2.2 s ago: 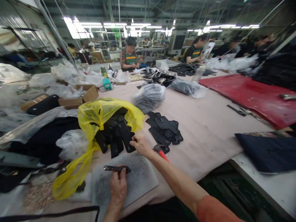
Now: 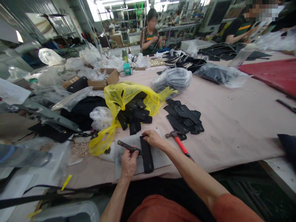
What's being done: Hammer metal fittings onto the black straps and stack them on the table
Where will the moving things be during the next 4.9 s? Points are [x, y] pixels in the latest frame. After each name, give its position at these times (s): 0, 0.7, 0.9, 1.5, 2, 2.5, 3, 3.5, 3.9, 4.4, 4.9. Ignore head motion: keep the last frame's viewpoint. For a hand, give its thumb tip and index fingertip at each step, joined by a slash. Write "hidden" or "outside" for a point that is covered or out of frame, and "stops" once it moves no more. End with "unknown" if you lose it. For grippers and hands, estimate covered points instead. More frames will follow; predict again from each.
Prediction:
metal punch tool: [129, 147] [134, 136] [134, 136] [135, 137] [138, 137] [133, 136] [136, 137] [141, 136] [139, 135] [142, 136] [143, 135]
claw hammer with red and black handle: [185, 151] [185, 151] [185, 151] [185, 151] [185, 151] [185, 151] [185, 151] [185, 151] [185, 151] [186, 151] [184, 157]
left hand: [137, 150]/[136, 148] [139, 140]/[140, 138] [139, 139]/[140, 137] [140, 139]/[142, 137] [141, 139]/[143, 137] [139, 138]/[140, 136] [141, 139]/[142, 138] stops
right hand: [146, 138]/[143, 136] [143, 167]/[144, 149] [140, 164]/[143, 149] stops

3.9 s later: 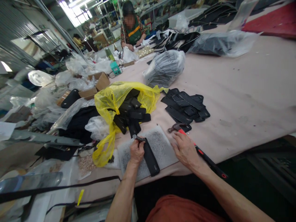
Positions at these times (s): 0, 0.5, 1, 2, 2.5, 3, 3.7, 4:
metal punch tool: [138, 138] [142, 138] [142, 137] [143, 138] [142, 137] [141, 137] [131, 137] [130, 136]
claw hammer with red and black handle: [198, 150] [192, 144] [190, 153] [171, 136] [177, 138] [182, 139] [187, 140] [187, 140]
left hand: [143, 141]/[144, 139] [144, 142]/[145, 140] [143, 142]/[144, 140] [143, 142]/[145, 140] [143, 142]/[145, 140] [143, 142]/[144, 138] [136, 141]/[138, 139] [136, 141]/[137, 138]
right hand: [174, 143]/[172, 137] [190, 144]/[192, 142] [186, 151]/[189, 158] [171, 137]/[181, 140] [175, 142]/[183, 147] [168, 151]/[165, 139] [151, 174]/[145, 155] [146, 142]/[144, 139]

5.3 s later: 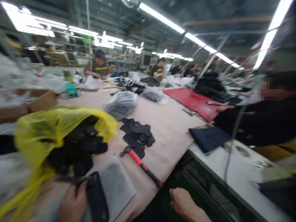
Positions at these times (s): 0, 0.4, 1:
metal punch tool: [73, 179] [76, 179] [82, 179]

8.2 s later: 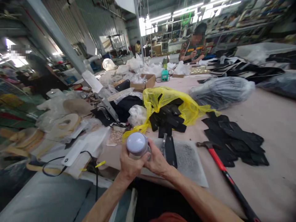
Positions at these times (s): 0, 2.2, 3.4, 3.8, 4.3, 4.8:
clear water bottle with blue-grey cap: [138, 149] [153, 154] [151, 144] [150, 144] [151, 145] [149, 141]
left hand: [146, 152]/[131, 139] [155, 157]/[160, 139] [157, 149]/[151, 133] [156, 151]/[152, 134] [156, 148]/[152, 133] [156, 147]/[153, 127]

